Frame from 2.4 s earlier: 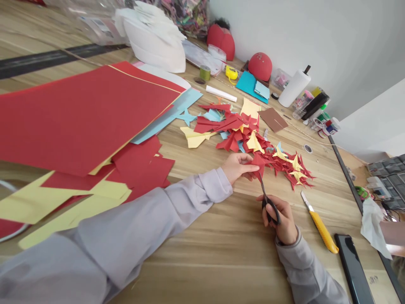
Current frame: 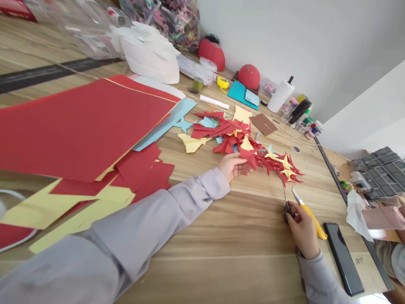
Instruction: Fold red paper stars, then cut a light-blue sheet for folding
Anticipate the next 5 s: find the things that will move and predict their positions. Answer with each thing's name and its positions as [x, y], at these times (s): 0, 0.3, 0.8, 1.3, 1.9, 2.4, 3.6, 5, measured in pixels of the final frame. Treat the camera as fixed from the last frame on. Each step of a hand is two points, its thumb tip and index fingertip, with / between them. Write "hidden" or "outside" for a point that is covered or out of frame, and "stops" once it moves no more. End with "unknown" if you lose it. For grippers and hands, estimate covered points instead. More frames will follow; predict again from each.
red paper star: [248, 158] [249, 158] [254, 163] [254, 164] [251, 170] [259, 167] [257, 167] [255, 168]
left hand: [249, 161]/[249, 159] [249, 162]/[250, 161] [253, 165]/[251, 165] [255, 171]/[252, 164] [255, 167]/[249, 167] [252, 171]/[251, 157] [254, 173]/[251, 173] [254, 169]/[243, 167]
right hand: [287, 212]/[288, 203] [290, 214]/[289, 205] [257, 167]/[256, 170] [249, 176]/[249, 175] [254, 171]/[254, 177] [260, 168]/[257, 172] [256, 170]/[255, 173] [254, 171]/[253, 173]

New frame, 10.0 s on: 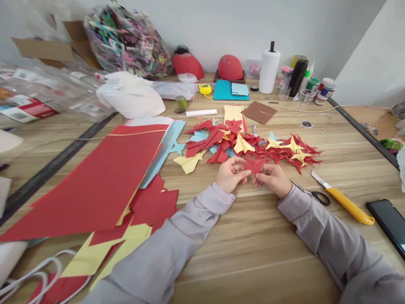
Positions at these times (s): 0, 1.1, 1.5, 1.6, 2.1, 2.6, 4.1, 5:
left hand: [255, 171]/[244, 164] [252, 168]/[246, 163] [253, 167]/[246, 159] [253, 168]/[246, 161] [252, 167]/[245, 163] [254, 169]/[249, 171] [258, 175]/[254, 172] [256, 172]/[249, 172]
right hand: [253, 177]/[254, 177] [253, 171]/[255, 176] [254, 167]/[256, 174] [255, 166]/[256, 174] [255, 166]/[257, 174] [254, 166]/[257, 174] [254, 173]/[256, 176] [255, 170]/[256, 176]

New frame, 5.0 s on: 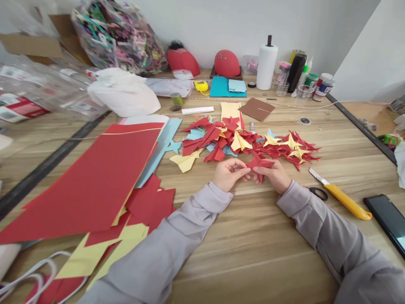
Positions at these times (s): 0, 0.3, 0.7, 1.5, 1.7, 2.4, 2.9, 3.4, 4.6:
left hand: [254, 170]/[246, 169] [252, 168]/[245, 168] [253, 167]/[245, 167] [252, 166]/[244, 166] [252, 165]/[244, 166] [252, 166]/[244, 167] [251, 165]/[242, 165] [253, 167]/[245, 159] [252, 169]/[245, 161]

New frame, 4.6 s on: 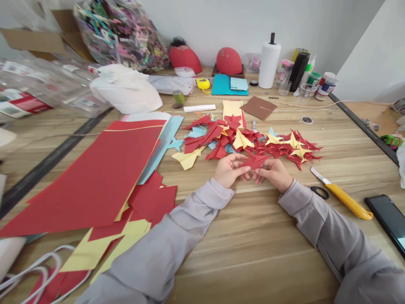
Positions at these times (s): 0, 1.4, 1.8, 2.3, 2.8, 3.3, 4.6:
right hand: [252, 172]/[254, 174] [255, 162]/[259, 169] [252, 166]/[256, 173] [257, 160]/[261, 169] [253, 166]/[255, 171] [255, 165]/[257, 169] [251, 175]/[253, 171]

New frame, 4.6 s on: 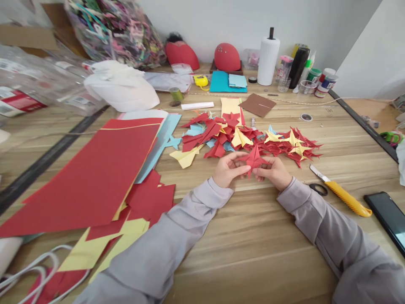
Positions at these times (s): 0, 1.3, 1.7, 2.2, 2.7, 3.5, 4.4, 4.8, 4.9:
left hand: [251, 167]/[248, 156] [251, 162]/[252, 157] [250, 160]/[249, 157] [251, 162]/[251, 157] [253, 166]/[251, 158] [252, 165]/[251, 162] stops
right hand: [250, 173]/[252, 169] [255, 159]/[257, 167] [253, 165]/[256, 166] [253, 167]/[256, 162] [250, 170]/[252, 163] [251, 165]/[256, 165] [251, 165]/[257, 166] stops

